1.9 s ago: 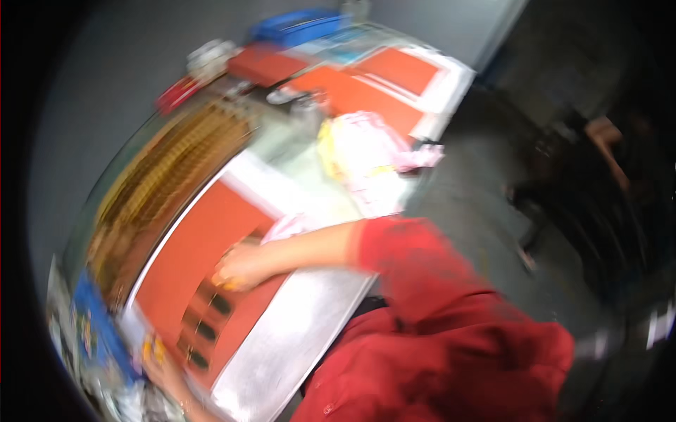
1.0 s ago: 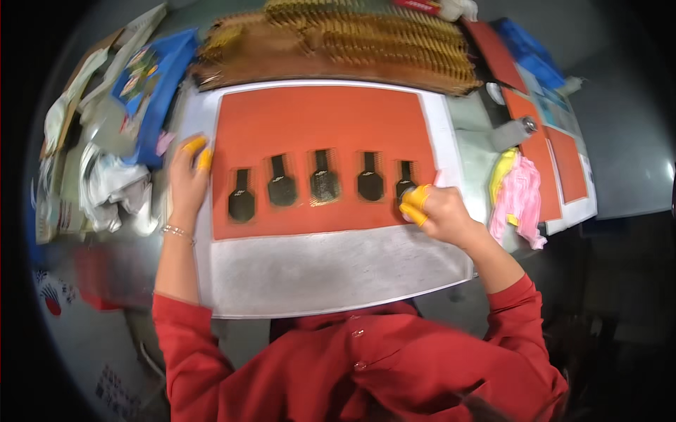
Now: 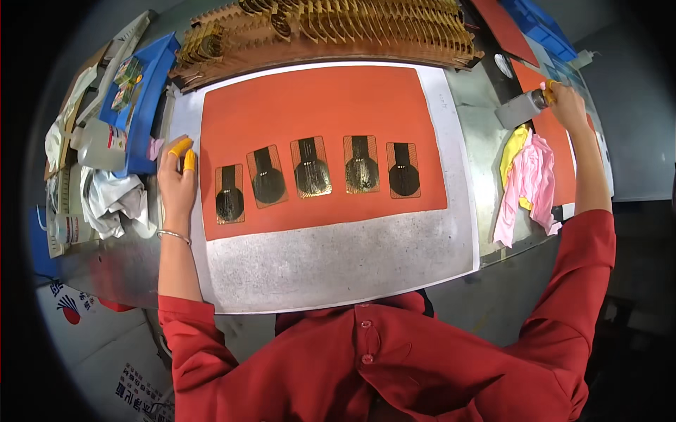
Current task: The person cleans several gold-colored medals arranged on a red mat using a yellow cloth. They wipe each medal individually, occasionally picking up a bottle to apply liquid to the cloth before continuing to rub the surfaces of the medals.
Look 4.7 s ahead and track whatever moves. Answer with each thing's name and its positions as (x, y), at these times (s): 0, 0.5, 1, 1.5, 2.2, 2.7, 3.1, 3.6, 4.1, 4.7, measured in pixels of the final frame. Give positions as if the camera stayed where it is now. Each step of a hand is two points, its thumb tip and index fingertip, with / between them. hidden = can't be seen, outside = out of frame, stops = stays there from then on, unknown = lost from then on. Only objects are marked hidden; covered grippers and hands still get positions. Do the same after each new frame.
pink wiping cloth pad: (545, 93) (426, 186) (404, 174) (402, 185) (401, 184) (405, 188) (406, 187) (410, 161) (409, 148) (412, 155)
right hand: (548, 92)/(551, 89) (411, 187)/(419, 185) (404, 171)/(404, 168) (406, 190)/(403, 185) (410, 188)/(409, 184) (408, 192)/(409, 190) (410, 188)/(412, 186) (415, 168)/(414, 163) (408, 146)/(411, 144) (410, 149)/(419, 154)

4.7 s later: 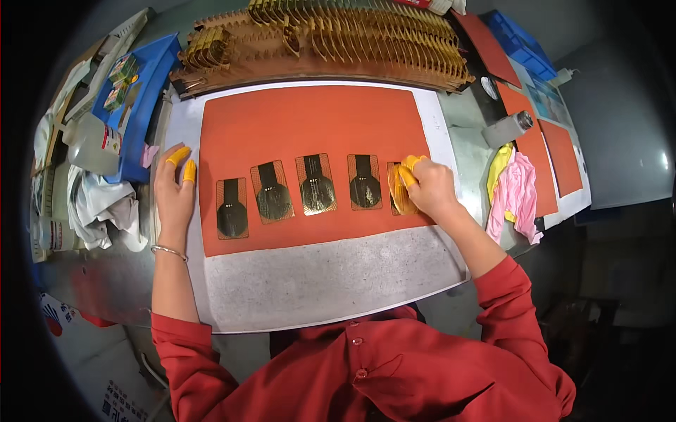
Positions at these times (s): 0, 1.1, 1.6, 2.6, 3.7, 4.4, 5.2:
pink wiping cloth pad: (407, 173) (404, 166) (404, 155) (413, 165) (377, 183) (362, 207) (379, 199)
left hand: (187, 166)/(186, 151) (180, 168)/(179, 153) (173, 167)/(171, 153) (182, 160)/(180, 145) (177, 205)/(171, 183) (175, 184)/(170, 164) (185, 186)/(183, 167)
right hand: (405, 167)/(413, 172) (400, 171)/(400, 168) (403, 161)/(403, 160) (409, 171)/(410, 168) (386, 191)/(385, 188) (362, 214)/(362, 208) (376, 201)/(378, 195)

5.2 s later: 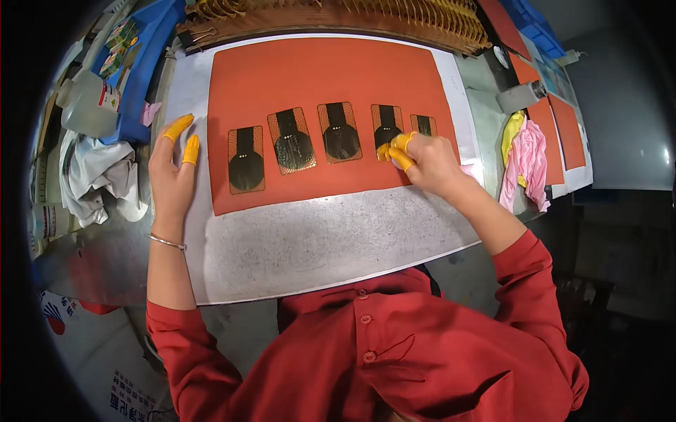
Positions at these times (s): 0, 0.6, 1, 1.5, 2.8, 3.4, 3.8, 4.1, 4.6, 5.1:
pink wiping cloth pad: (399, 154) (396, 121) (360, 143) (350, 111) (292, 107) (250, 132) (398, 226) (498, 136) (476, 137) (479, 133)
flat gold and black medal piece: (424, 127) (424, 127) (424, 127) (424, 127) (424, 127) (424, 127) (424, 127) (424, 127) (430, 156) (429, 141)
left hand: (191, 141)/(189, 121) (191, 141)/(189, 121) (192, 145)/(189, 126) (198, 144)/(197, 122) (196, 141)/(194, 122) (203, 139)/(202, 118) (197, 145)/(180, 119) (388, 196)/(393, 112) (421, 181)/(433, 140) (395, 168)/(409, 100)
right hand: (396, 156)/(399, 150) (392, 127)/(394, 122) (366, 143)/(363, 136) (350, 126)/(348, 121) (288, 118)/(290, 112) (253, 154)/(250, 148) (394, 235)/(394, 228) (493, 116)/(489, 116) (473, 113)/(468, 115) (475, 114)/(472, 118)

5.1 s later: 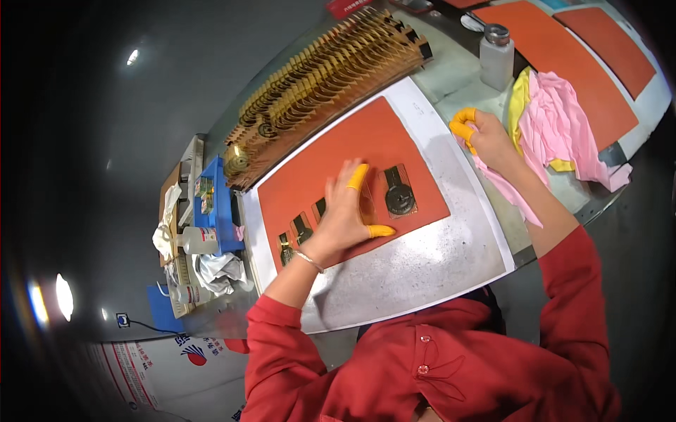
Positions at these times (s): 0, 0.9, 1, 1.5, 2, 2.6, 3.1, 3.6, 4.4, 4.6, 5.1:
pink wiping cloth pad: (471, 143) (477, 143) (479, 147) (491, 147) (497, 145) (498, 141) (500, 138) (447, 170) (304, 256) (238, 261) (193, 210)
flat gold and black medal piece: (321, 208) (330, 220) (328, 222) (329, 220) (334, 225) stops
left hand: (389, 225)/(369, 166) (350, 238)/(333, 190) (343, 238)/(325, 190) (343, 239)/(329, 199) (319, 250)/(308, 208) (305, 267)/(289, 226) (296, 271)/(288, 238) (303, 258)/(287, 239) (318, 265)/(287, 238) (248, 264)/(236, 249) (208, 236)/(190, 243)
right hand: (451, 127)/(455, 132) (459, 123)/(460, 126) (460, 125)/(461, 127) (470, 120)/(470, 121) (476, 116)/(473, 116) (480, 113)/(477, 112) (486, 111)/(483, 109) (447, 144)/(441, 152) (293, 248)/(292, 248) (229, 260)/(231, 259) (185, 199)/(181, 204)

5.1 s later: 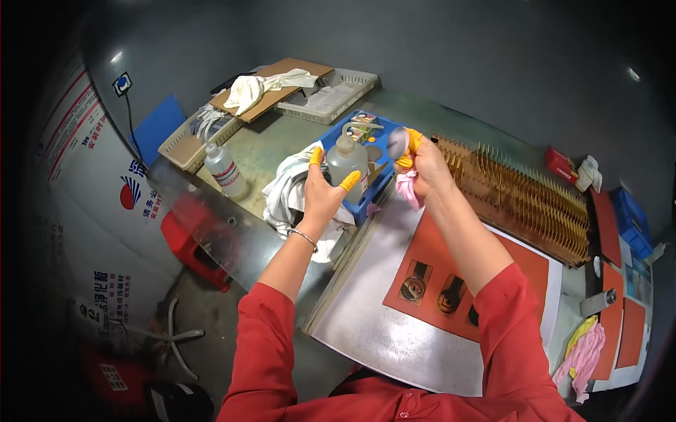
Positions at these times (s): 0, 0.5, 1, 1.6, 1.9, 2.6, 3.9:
pink wiping cloth pad: (400, 153) (388, 147) (411, 153) (428, 271) (423, 274) (462, 284) (465, 293)
left hand: (355, 177)/(322, 151) (361, 176)/(336, 159) (358, 183)/(325, 154) (391, 248)/(395, 235) (394, 253)/(398, 239) stops
right hand: (405, 135)/(402, 135) (391, 129)/(385, 121) (409, 129)/(407, 134) (420, 269)/(426, 266) (421, 272)/(421, 269) (410, 280)/(414, 276) (412, 284)/(416, 281)

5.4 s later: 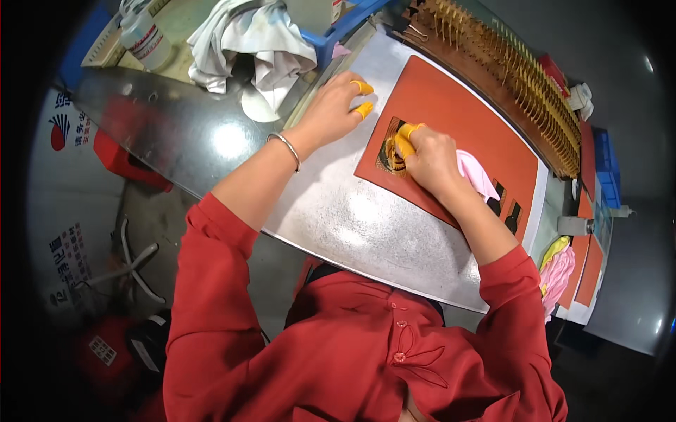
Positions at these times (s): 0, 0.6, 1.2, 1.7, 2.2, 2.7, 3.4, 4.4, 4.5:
pink wiping cloth pad: (470, 172) (470, 176) (471, 164) (477, 180) (474, 192) (478, 186) (481, 159) (473, 150) (472, 161)
right hand: (397, 149)/(400, 146) (398, 162)/(401, 158) (405, 148)/(407, 144) (404, 166)/(408, 160) (402, 174)/(406, 170) (410, 159)/(414, 156) (417, 126)/(422, 121) (411, 123)/(410, 118) (407, 133)/(407, 127)

